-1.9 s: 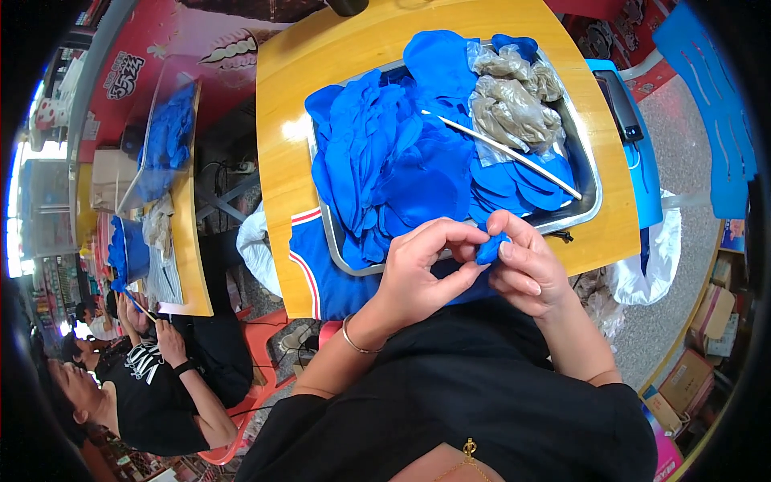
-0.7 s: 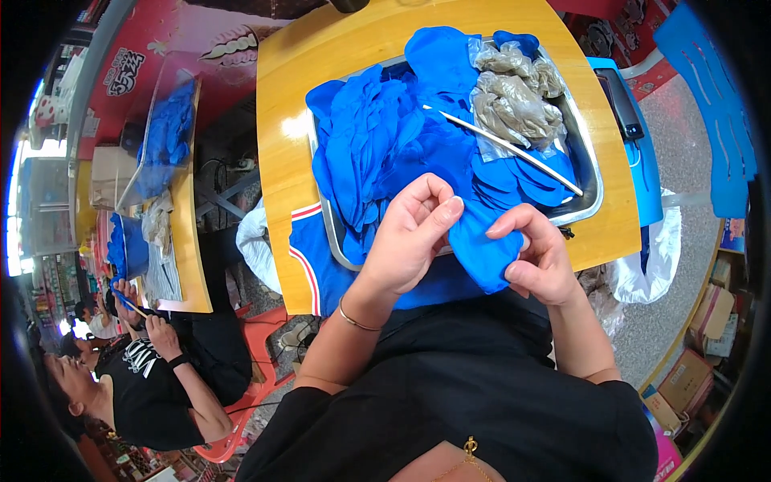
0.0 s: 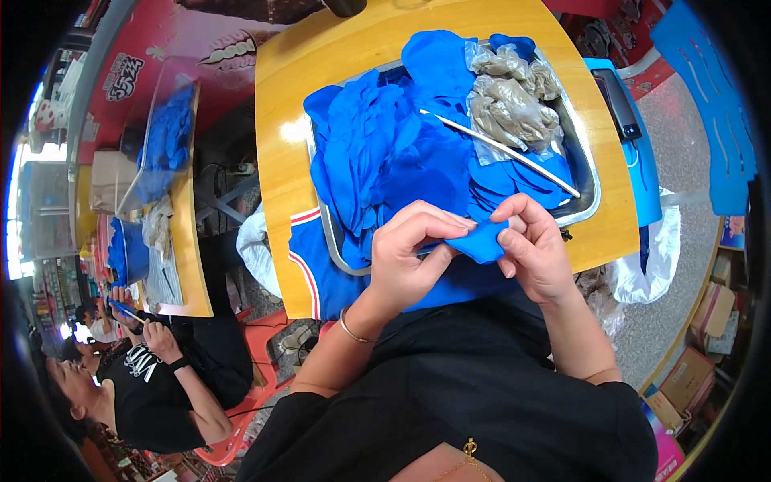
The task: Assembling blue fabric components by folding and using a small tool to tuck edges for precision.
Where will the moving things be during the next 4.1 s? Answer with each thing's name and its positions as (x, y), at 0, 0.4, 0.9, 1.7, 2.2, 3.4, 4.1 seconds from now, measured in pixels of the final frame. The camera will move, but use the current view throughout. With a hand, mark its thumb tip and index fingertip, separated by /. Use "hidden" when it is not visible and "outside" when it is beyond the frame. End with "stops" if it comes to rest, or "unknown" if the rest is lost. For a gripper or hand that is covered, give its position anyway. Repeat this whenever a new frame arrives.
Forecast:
blue fabric piece: (481, 242) (492, 234) (490, 231) (494, 233) (496, 234) (504, 213) (498, 218)
left hand: (460, 243)/(467, 232) (467, 239)/(482, 227) (472, 246)/(480, 233) (472, 247)/(479, 234) (464, 245)/(479, 229) outside/(484, 458) outside
right hand: (503, 230)/(498, 210) (508, 247)/(505, 210) (500, 241)/(502, 208) (505, 241)/(507, 212) (510, 236)/(511, 224) (538, 206)/(522, 184) (540, 209)/(517, 190)

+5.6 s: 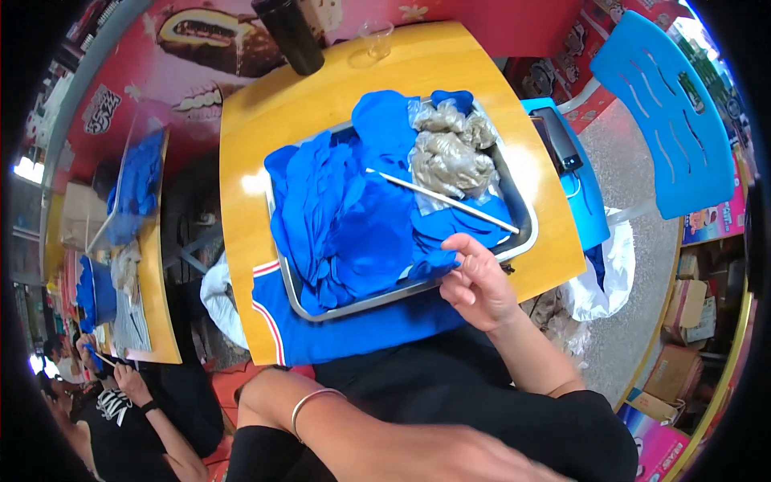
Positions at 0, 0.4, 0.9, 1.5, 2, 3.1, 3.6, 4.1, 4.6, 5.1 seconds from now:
blue fabric piece: (435, 263) (439, 265) (372, 224) (302, 230) (298, 248) (318, 253) (344, 239) (343, 263) (353, 268) (333, 289)
thin pale wooden stick: (446, 200) (446, 200) (446, 200) (431, 179) (375, 216) (391, 245) (402, 255) (402, 264) (401, 274) (378, 297)
right hand: (471, 250)/(450, 239) (460, 262)/(445, 245) (460, 240)/(456, 211) (467, 190)/(460, 180) (420, 209)/(401, 195) (405, 251)/(391, 243) (410, 256)/(401, 247) (410, 262)/(401, 251) (407, 264)/(400, 256) (410, 282)/(397, 277)

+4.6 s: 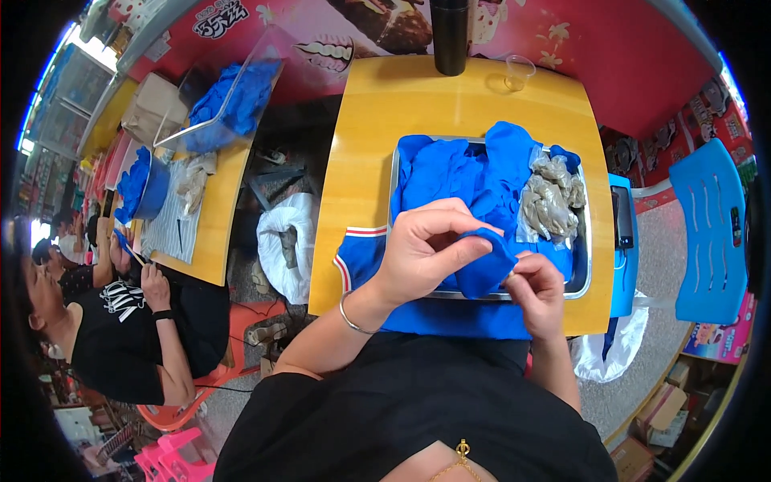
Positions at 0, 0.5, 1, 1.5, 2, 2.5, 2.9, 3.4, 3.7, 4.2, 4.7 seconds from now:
blue fabric piece: (485, 265) (458, 275) (480, 259) (487, 258) (485, 254) (486, 252) (487, 256) (486, 283) (484, 271) (480, 283) (480, 285)
thin pale wooden stick: (506, 281) (480, 292) (508, 276) (512, 269) (512, 271) (514, 264) (509, 264) (505, 265) (502, 266) hidden hidden
left hand: (488, 245)/(495, 234) (493, 227)/(497, 235) (488, 265)/(493, 237) (469, 249)/(486, 231) (480, 256)/(488, 232) (476, 249)/(487, 218) (481, 248)/(495, 215) (488, 271)/(502, 236) (485, 262)/(496, 236) (489, 278)/(500, 256) (488, 286)/(503, 259)
right hand: (510, 275)/(510, 268) (505, 289)/(500, 283) (513, 282)/(506, 273) (519, 274)/(516, 263) (516, 273)/(514, 264) (518, 276)/(517, 263) (518, 273)/(518, 261) (506, 295)/(498, 290) (514, 272)/(514, 260) (499, 290)/(491, 283) (498, 289)/(493, 280)

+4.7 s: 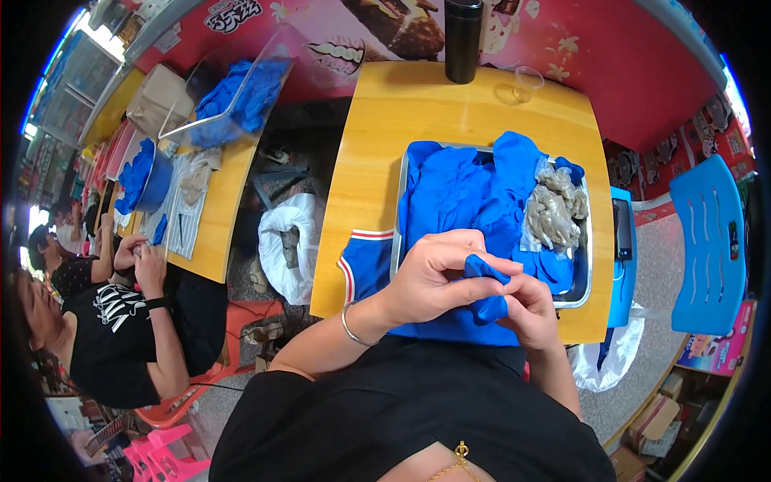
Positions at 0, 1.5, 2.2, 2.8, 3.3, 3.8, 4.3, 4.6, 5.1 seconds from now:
blue fabric piece: (488, 290) (467, 260) (471, 257) (470, 271) (480, 276) (474, 273) (472, 272) (473, 288) (478, 279)
thin pale wooden stick: hidden (497, 272) (506, 268) (496, 281) (496, 296) (498, 280) (496, 282) (490, 298) (500, 284)
left hand: (498, 292)/(513, 266) (479, 261)/(484, 242) (471, 263)/(471, 217) (474, 275)/(477, 250) (466, 279)/(474, 253) (472, 277)/(486, 247) (470, 266)/(478, 241) (476, 279)/(484, 258) (479, 282)/(484, 261)
right hand: (504, 295)/(499, 286) (508, 282)/(510, 271) (511, 281)/(511, 265) (503, 288)/(500, 273) (501, 302)/(497, 291) (507, 286)/(503, 271) (500, 288)/(498, 276) (497, 299)/(491, 287) (501, 287)/(502, 274)

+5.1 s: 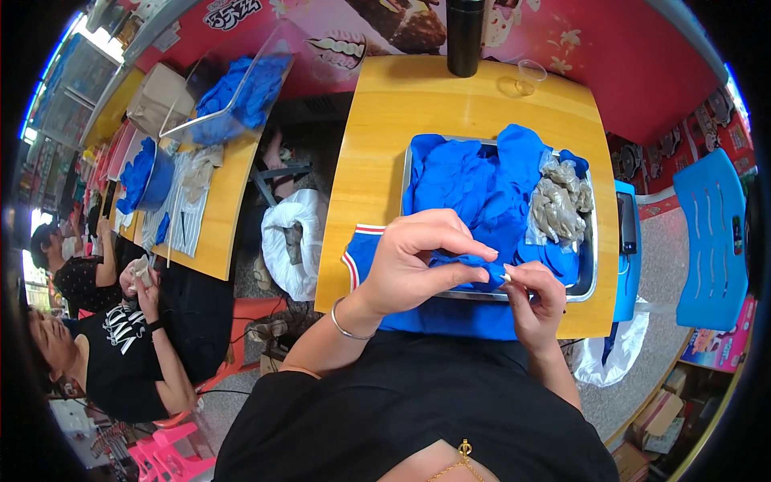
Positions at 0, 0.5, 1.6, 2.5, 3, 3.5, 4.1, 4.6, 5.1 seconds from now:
blue fabric piece: (484, 272) (483, 282) (481, 285) (487, 273) (493, 288) (499, 288) (496, 280) (490, 286) (484, 273)
left hand: (485, 275)/(490, 253) (487, 277)/(497, 253) (483, 271)/(493, 252) (468, 252)/(473, 229) (475, 267)/(481, 247) (491, 271)/(489, 259) (496, 258)/(489, 243) (498, 262)/(489, 254) (491, 249)/(481, 240)
right hand: (507, 280)/(508, 267) (501, 288)/(498, 274) (497, 289)/(494, 277) (506, 278)/(505, 264) (509, 284)/(505, 273) (513, 273)/(513, 266) (513, 279)/(509, 270) stops

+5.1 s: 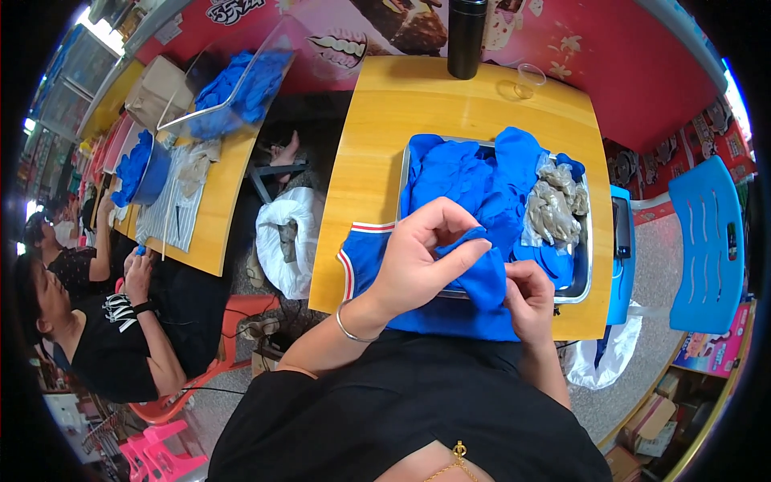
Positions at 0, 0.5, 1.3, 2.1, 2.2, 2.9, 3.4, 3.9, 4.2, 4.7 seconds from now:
blue fabric piece: (482, 272) (487, 271) (512, 266) (513, 265) (511, 263) (504, 249) (516, 256) (517, 251) (508, 250) (507, 263)
left hand: (490, 247)/(480, 238) (480, 246)/(508, 204) (490, 252)/(495, 235) (491, 253)/(496, 238) (492, 251)/(497, 237) (489, 239)/(503, 224) (501, 255)/(513, 243) (494, 236)/(499, 206) (497, 235)/(508, 216) (497, 252)/(516, 236)
right hand: (505, 277)/(501, 270) (506, 281)/(497, 282) (500, 287)/(496, 275) (505, 284)/(504, 277) (503, 281)/(503, 271) (511, 272)/(516, 273) (506, 280)/(499, 266) (504, 275)/(503, 260) (512, 270)/(513, 268) (507, 282)/(502, 277)

